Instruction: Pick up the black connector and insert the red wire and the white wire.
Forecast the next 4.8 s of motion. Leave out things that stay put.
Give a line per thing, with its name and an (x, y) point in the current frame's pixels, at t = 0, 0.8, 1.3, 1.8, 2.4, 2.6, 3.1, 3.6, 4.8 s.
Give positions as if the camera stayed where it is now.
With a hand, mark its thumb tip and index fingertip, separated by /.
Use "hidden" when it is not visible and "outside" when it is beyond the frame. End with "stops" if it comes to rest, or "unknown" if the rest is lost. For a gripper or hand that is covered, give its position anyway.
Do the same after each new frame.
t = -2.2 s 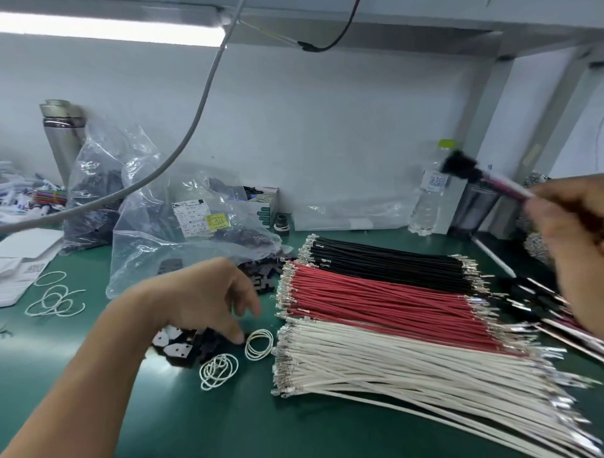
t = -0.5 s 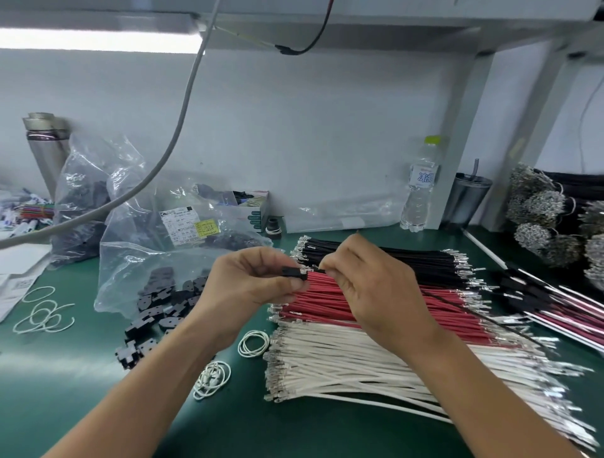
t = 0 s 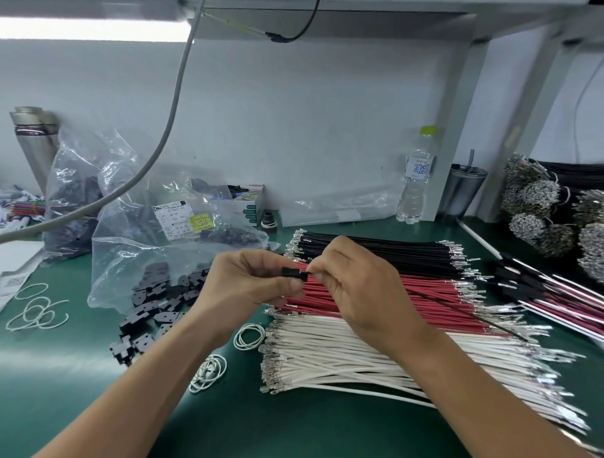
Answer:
black connector: (293, 273) (262, 253) (258, 245) (257, 245) (278, 254) (279, 256) (282, 258) (281, 261) (291, 274)
black wire: (425, 297) (392, 250) (387, 245) (385, 245) hidden hidden hidden (406, 231) hidden
red wire: hidden hidden hidden (400, 297) (407, 289) (407, 292) (411, 286) (417, 283) (421, 297)
left hand: (301, 284)/(300, 268) (287, 260)/(279, 245) (273, 249)/(266, 241) (271, 250)/(265, 241) (277, 252)/(277, 243) (277, 255)/(281, 249) (281, 260)/(285, 255) (279, 258)/(288, 259) (297, 283)/(298, 276)
right hand: (313, 270)/(312, 268) (305, 286)/(305, 280) (300, 284)/(301, 288) (301, 284)/(306, 286) (323, 264)/(311, 255) (321, 267)/(308, 264) (318, 267)/(310, 260) (315, 261)/(310, 258) (317, 273)/(318, 274)

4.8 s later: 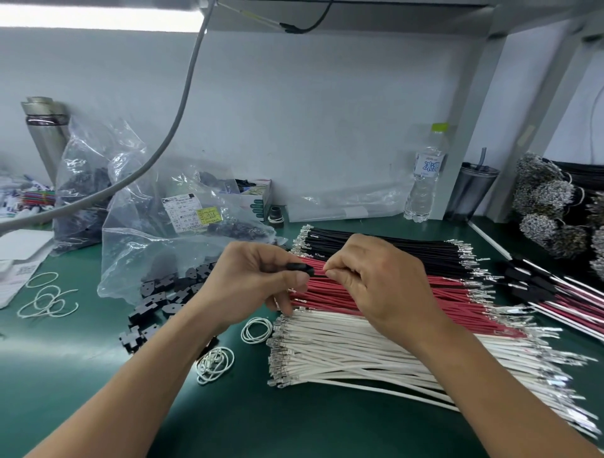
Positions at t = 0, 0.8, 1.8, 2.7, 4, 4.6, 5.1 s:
black connector: (299, 269) (289, 261) (299, 269) (307, 286) hidden hidden hidden
red wire: (431, 295) (409, 292) hidden hidden hidden hidden hidden
white wire: hidden (414, 351) (442, 326) (444, 338) hidden hidden hidden
left hand: (306, 278)/(307, 271) (297, 271)/(297, 262) (307, 281)/(309, 266) (317, 300)/(315, 292) unknown
right hand: (326, 268)/(327, 269) (306, 324)/(313, 320) (334, 275)/(332, 275) (328, 288)/(332, 295) unknown

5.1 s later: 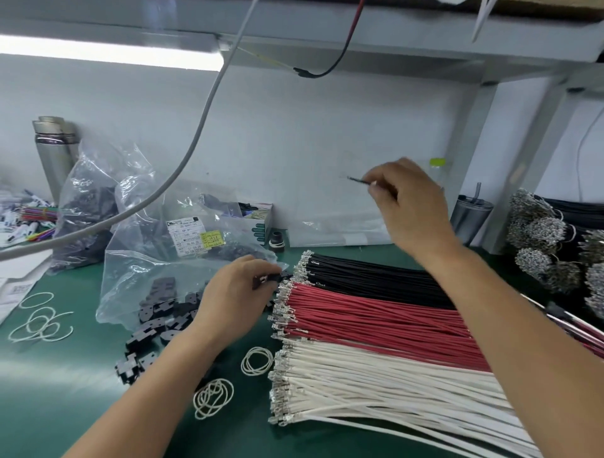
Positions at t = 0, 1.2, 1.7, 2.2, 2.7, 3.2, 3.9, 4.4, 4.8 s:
black connector: (271, 279) (297, 301) (300, 300) (296, 296) (294, 299) (294, 303) stops
black wire: (453, 236) (433, 322) (438, 323) (440, 322) (437, 329) (438, 335) (432, 338) (428, 339) (426, 338)
left hand: (273, 279)/(282, 265) (311, 309)/(318, 294) (315, 308)/(318, 291) (309, 304)/(314, 288) (311, 307)/(316, 292) (306, 311)/(316, 296) (306, 312)/(315, 301) stops
right hand: (372, 185)/(363, 181) (342, 300)/(337, 296) (346, 295)/(342, 293) (349, 293)/(344, 288) (343, 302)/(334, 298) (340, 305)/(333, 307) (335, 306)/(328, 309) stops

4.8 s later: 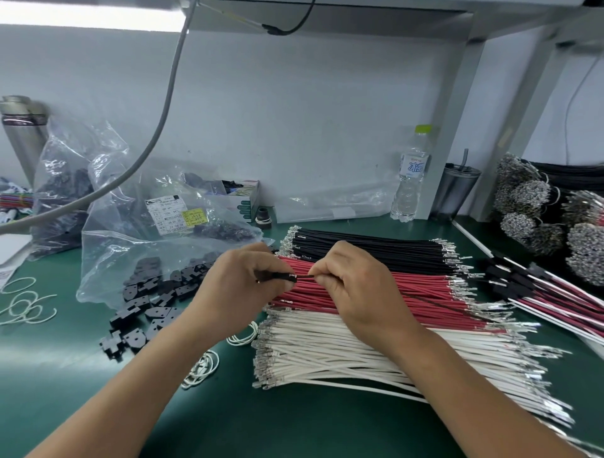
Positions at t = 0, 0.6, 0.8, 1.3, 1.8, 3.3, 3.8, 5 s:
black connector: (278, 277) (285, 276) (287, 275) (260, 250) (270, 248) (280, 256) (279, 256) (286, 264)
black wire: (406, 300) (414, 302) (415, 300) (388, 243) hidden hidden hidden hidden
left hand: (292, 282)/(297, 276) (300, 285)/(296, 271) (301, 282)/(297, 267) (276, 254)/(273, 248) (267, 245)/(270, 240) (275, 252)/(289, 251) (274, 253)/(289, 253) (282, 254)/(297, 261)
right hand: (317, 272)/(311, 275) (314, 271)/(312, 276) (312, 270)/(312, 273) (305, 283)/(306, 284) (327, 259)/(318, 252) (321, 257)/(317, 264) (322, 258)/(321, 264) (317, 260)/(318, 264)

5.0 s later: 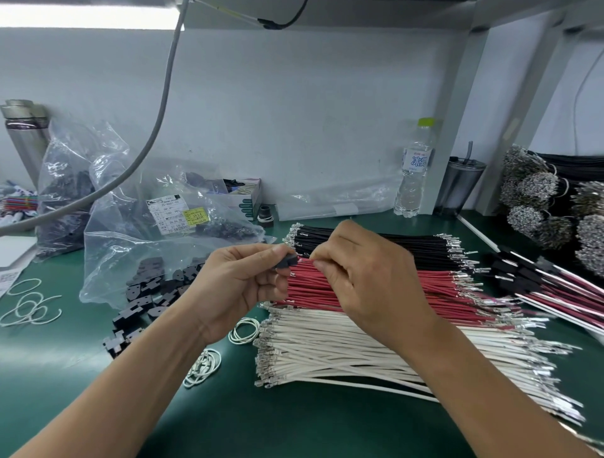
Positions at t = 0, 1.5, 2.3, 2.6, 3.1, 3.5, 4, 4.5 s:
black connector: (287, 262) (277, 259) (280, 257) (280, 257) (286, 263) (290, 273) (293, 275) (278, 197)
black wire: hidden (392, 291) hidden hidden hidden hidden hidden (380, 259)
red wire: (422, 286) (396, 287) hidden hidden hidden hidden hidden (380, 260)
white wire: hidden (398, 343) (433, 313) (435, 312) (436, 308) (425, 319) (425, 318) (377, 256)
left hand: (282, 252)/(297, 258) (287, 269)/(287, 251) (290, 271)/(290, 251) (290, 270)/(290, 250) (295, 275)/(294, 258) (302, 287)/(303, 268) (306, 284)/(307, 269) (251, 239)/(253, 219)
right hand: (317, 258)/(319, 261) (309, 318)/(308, 320) (330, 268)/(323, 261) (328, 268)/(322, 262) (332, 270)/(324, 264) (321, 278)/(315, 275) (320, 275)/(322, 281) (347, 234)/(346, 234)

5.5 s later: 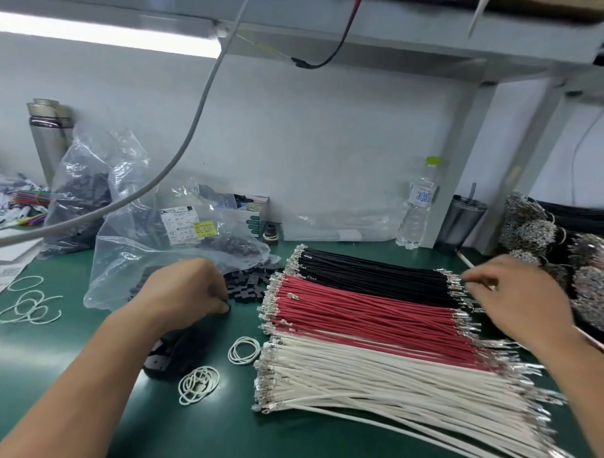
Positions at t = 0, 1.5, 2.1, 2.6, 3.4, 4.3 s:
black connector: (226, 304) (285, 275) (287, 279) (293, 281) (290, 289) (265, 263)
black wire: hidden (422, 283) (425, 306) (430, 304) (415, 325) (397, 276)
left hand: (229, 301)/(228, 296) (289, 282)/(290, 270) (293, 288)/(295, 273) (295, 290)/(297, 275) (296, 298)/(301, 283) (274, 269)/(274, 263)
right hand: (469, 284)/(461, 282) (330, 266)/(325, 259) (331, 284)/(326, 278) (337, 280)/(333, 274) (320, 297)/(314, 290) (319, 286)/(322, 281)

